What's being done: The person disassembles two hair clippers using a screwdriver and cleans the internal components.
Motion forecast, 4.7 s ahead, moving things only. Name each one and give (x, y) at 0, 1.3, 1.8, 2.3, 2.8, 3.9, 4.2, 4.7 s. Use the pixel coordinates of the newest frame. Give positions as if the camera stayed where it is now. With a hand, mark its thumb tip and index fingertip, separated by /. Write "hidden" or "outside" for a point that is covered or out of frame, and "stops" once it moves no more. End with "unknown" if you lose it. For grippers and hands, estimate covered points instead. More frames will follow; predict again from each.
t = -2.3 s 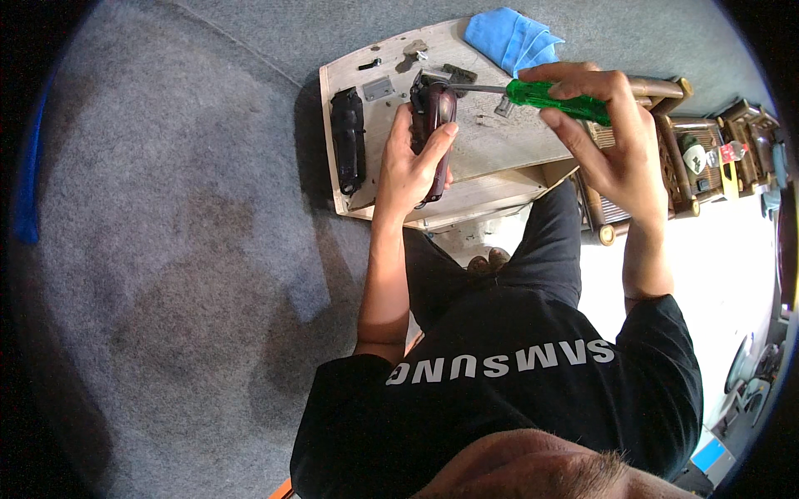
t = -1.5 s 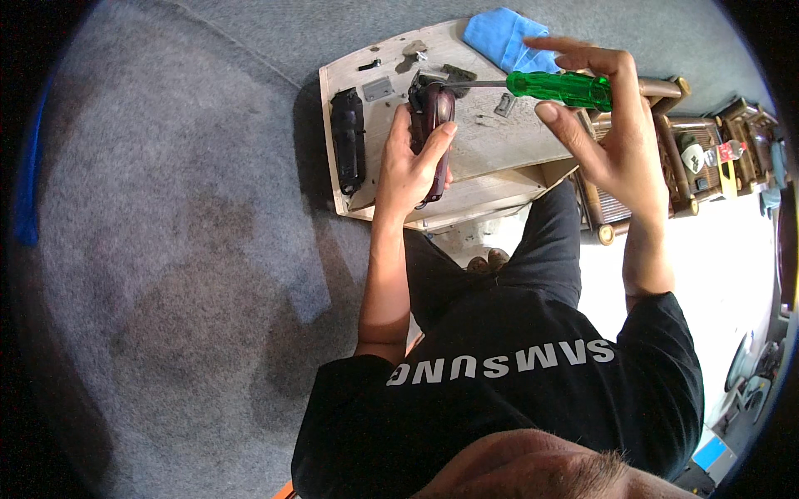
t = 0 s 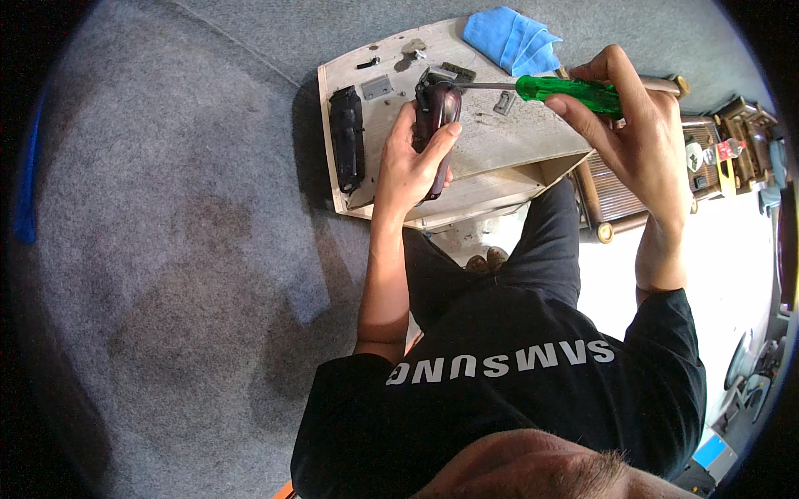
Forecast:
green-handled screwdriver: (542, 89) (546, 91) (550, 93) (546, 87) (550, 95) (542, 75) (545, 73) (549, 88)
right hand: (555, 108)/(585, 78) (558, 105)/(579, 80) (571, 113)/(582, 77) (565, 103)/(579, 73) (561, 115)/(580, 83) (562, 95)/(581, 69) (565, 101)/(576, 64) (564, 108)/(594, 90)

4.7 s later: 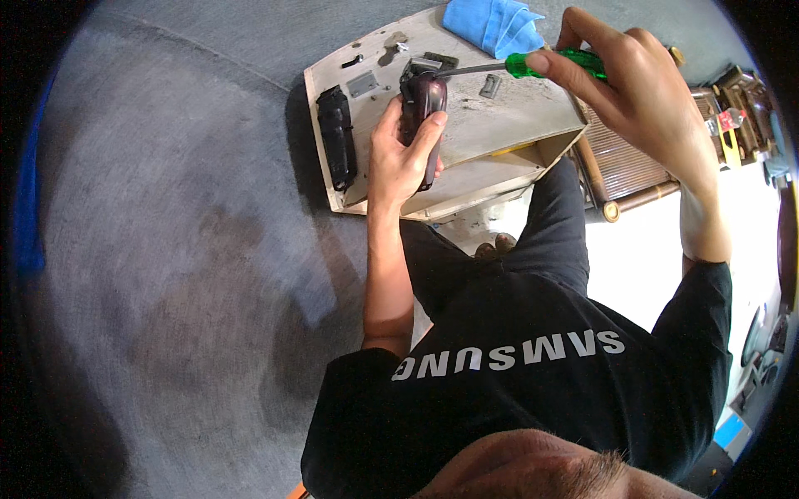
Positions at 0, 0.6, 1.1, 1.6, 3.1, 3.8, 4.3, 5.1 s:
maroon hair clipper: (424, 120) (425, 120) (422, 120) (422, 120) (426, 119) (423, 119) (375, 124) (379, 123)
green-handled screwdriver: (526, 65) (521, 67) (524, 65) (529, 59) (519, 57) (523, 83) (535, 58) (502, 62)
left hand: (442, 115)/(432, 112) (442, 115)/(433, 114) (439, 114)/(432, 115) (441, 116)/(432, 114) (441, 114)/(435, 114) (438, 114)/(432, 111) (360, 100)/(391, 112) (364, 103)/(386, 114)
right hand: (543, 84)/(574, 62) (538, 81)/(544, 51) (547, 72)/(564, 46) (548, 73)/(569, 36) (527, 81)/(563, 39) (539, 103)/(554, 74) (502, 73)/(519, 68) (492, 68)/(496, 52)

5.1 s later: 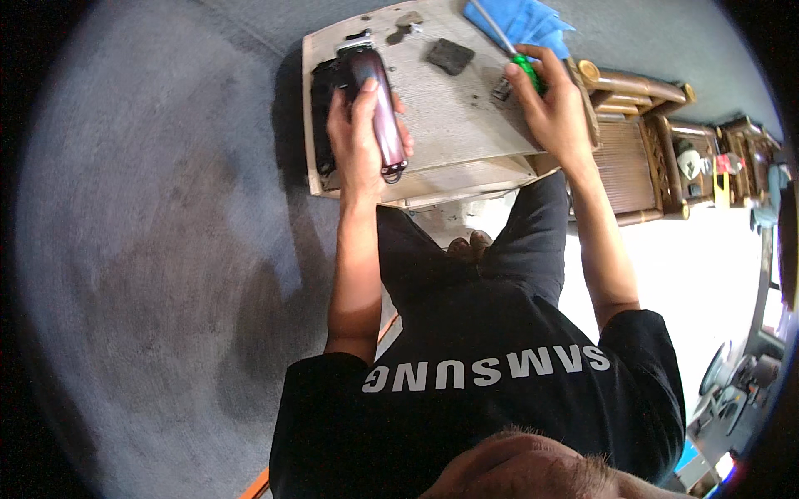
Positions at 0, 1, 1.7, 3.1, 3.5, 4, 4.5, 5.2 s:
maroon hair clipper: (377, 106) (371, 117) (362, 112) (311, 151) (321, 135) (375, 106) (368, 97) (366, 98)
green-handled screwdriver: (522, 65) (266, 338) hidden (405, 81) (407, 53) (426, 45) (457, 89) (450, 110)
left hand: (365, 82)/(386, 97) (362, 85)/(375, 93) (349, 84)/(368, 90) (269, 171)/(277, 118) (283, 143)/(298, 102) (338, 92)/(377, 91) (344, 76)/(370, 80) (346, 81)/(352, 86)
right hand: (510, 69)/(517, 52) (362, 274)/(337, 242) (434, 31)/(435, 18) (398, 95)/(394, 80) (397, 70)/(394, 55) (385, 66)/(380, 62) (411, 103)/(407, 97) (412, 134)/(415, 129)

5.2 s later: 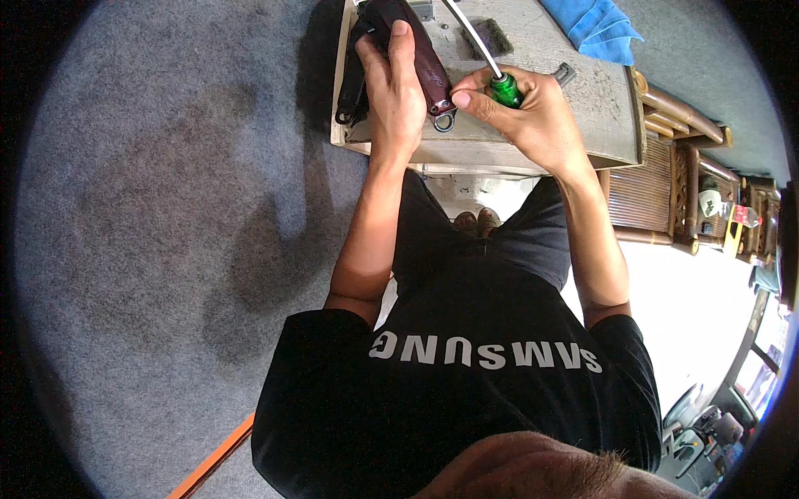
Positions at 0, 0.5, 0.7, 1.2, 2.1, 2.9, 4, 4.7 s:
green-handled screwdriver: (502, 86) (498, 82) (496, 83) (491, 87) (483, 90) stops
right hand: (456, 102)/(459, 96) (459, 97)/(471, 94) (460, 94)/(473, 93) (466, 95)/(483, 88) (461, 104)/(474, 93) (465, 104)/(477, 96) stops

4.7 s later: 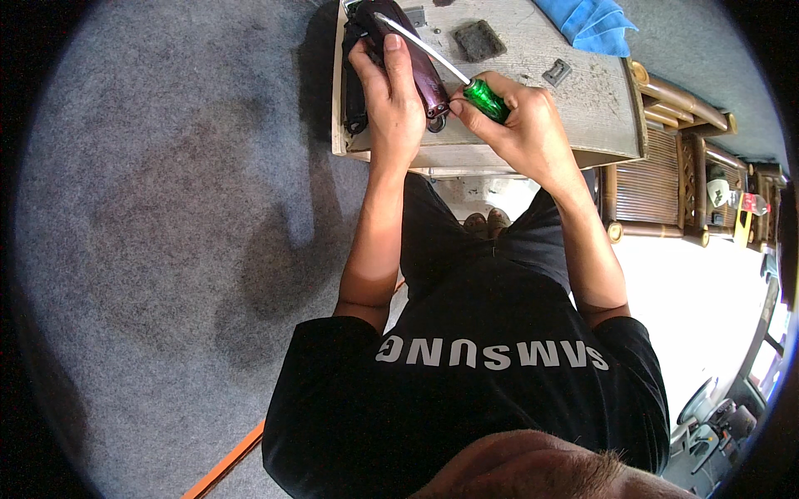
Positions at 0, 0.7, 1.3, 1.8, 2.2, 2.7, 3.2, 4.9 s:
green-handled screwdriver: (477, 91) (476, 91) (480, 88) (496, 74) (517, 55) (576, 84) (581, 76) (573, 91)
left hand: (387, 44)/(386, 40) (399, 48)/(390, 41) (413, 46)/(389, 38) (441, 52)/(395, 36) (440, 50)/(379, 33) (446, 46)/(390, 28) (453, 52)/(407, 36) (461, 59)/(394, 28)
right hand: (460, 108)/(473, 102) (462, 107)/(475, 104) (465, 105)/(476, 100) (479, 90)/(487, 71) (515, 74)/(518, 48) (586, 101)/(583, 79) (612, 83)/(602, 71) (605, 84)/(589, 81)

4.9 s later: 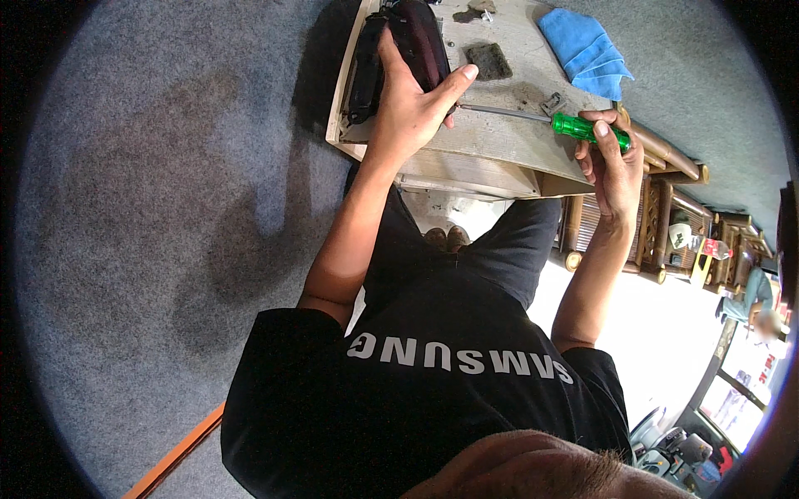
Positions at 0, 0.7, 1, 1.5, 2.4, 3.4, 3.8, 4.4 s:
right hand: (596, 122)/(581, 117) (606, 127)/(602, 118) (609, 126)/(599, 117) (607, 127)/(597, 117) (596, 124)/(602, 115) (584, 134)/(593, 117) (593, 128)/(596, 114) (592, 130)/(600, 111)

